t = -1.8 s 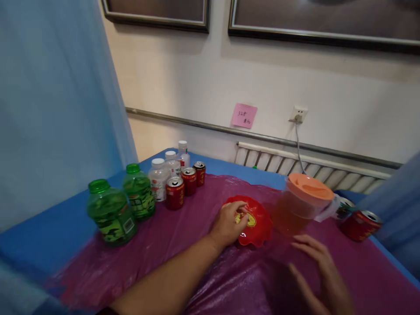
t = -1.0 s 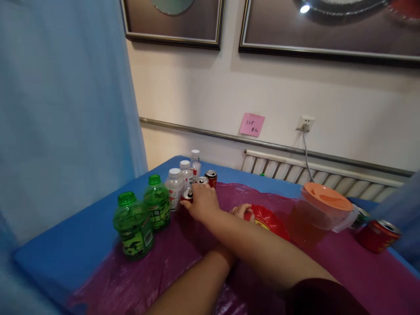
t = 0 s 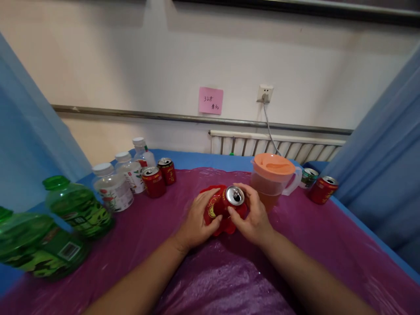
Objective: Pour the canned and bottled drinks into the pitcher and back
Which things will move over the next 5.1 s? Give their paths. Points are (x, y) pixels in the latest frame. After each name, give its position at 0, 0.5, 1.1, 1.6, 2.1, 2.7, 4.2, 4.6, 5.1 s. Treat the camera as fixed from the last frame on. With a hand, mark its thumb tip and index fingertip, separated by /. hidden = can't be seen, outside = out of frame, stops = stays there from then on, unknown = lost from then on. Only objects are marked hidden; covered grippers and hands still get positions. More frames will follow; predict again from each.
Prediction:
red drink can: (230, 202) (221, 211) (212, 199) (213, 199) (212, 199) (213, 201) (221, 205) stops
clear pitcher with orange lid: (269, 182) (269, 182) (269, 182) (269, 182) (267, 184) (264, 176) (269, 199) stops
left hand: (221, 215)/(221, 192) (226, 222)/(224, 198) (220, 208)/(210, 190) (219, 207)/(211, 189) (219, 209)/(211, 190) (219, 212)/(211, 191) (228, 221)/(219, 198) stops
right hand: (231, 209)/(239, 186) (226, 220)/(227, 195) (241, 201)/(246, 181) (309, 166)/(313, 163) (299, 170)/(292, 181) (290, 146)/(294, 162) (276, 163)/(283, 171) stops

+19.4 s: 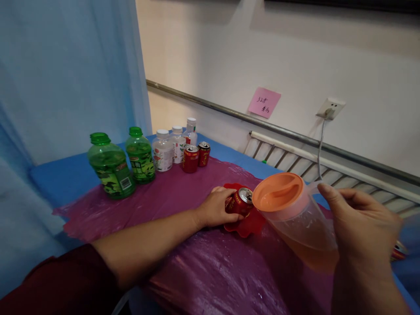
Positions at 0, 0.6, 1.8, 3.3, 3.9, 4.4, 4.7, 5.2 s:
red drink can: (240, 202) (239, 201) (239, 196) (245, 208) (247, 210) (247, 210) (251, 207) (331, 241)
clear pitcher with orange lid: (295, 221) (291, 215) hidden (302, 202) stops
left hand: (243, 221)/(243, 195) (242, 218)/(242, 192) (240, 212)/(239, 186) (245, 222)/(246, 195) (248, 225)/(249, 198) (245, 222)/(249, 196) (243, 226)/(249, 192) (242, 208)/(244, 188)

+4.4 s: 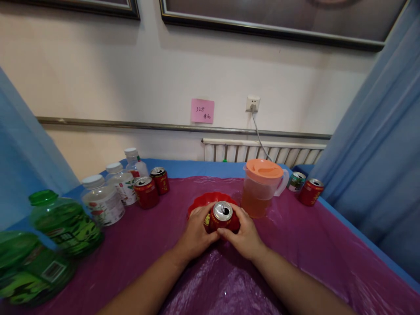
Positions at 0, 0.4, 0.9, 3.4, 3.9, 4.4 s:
red drink can: (222, 220) (224, 215) (283, 209) (325, 207) stops
red drink can: (147, 192) (147, 192) (147, 192) (163, 186) (221, 202) (218, 215)
left hand: (224, 231)/(219, 205) (224, 236)/(218, 202) (218, 220)/(213, 199) (208, 219)/(210, 204) (211, 218)/(206, 197) (219, 228)/(215, 203)
right hand: (219, 228)/(224, 205) (222, 221)/(230, 201) (282, 212)/(289, 196) (163, 193)/(168, 169) (223, 211)/(228, 186) (221, 226)/(223, 195)

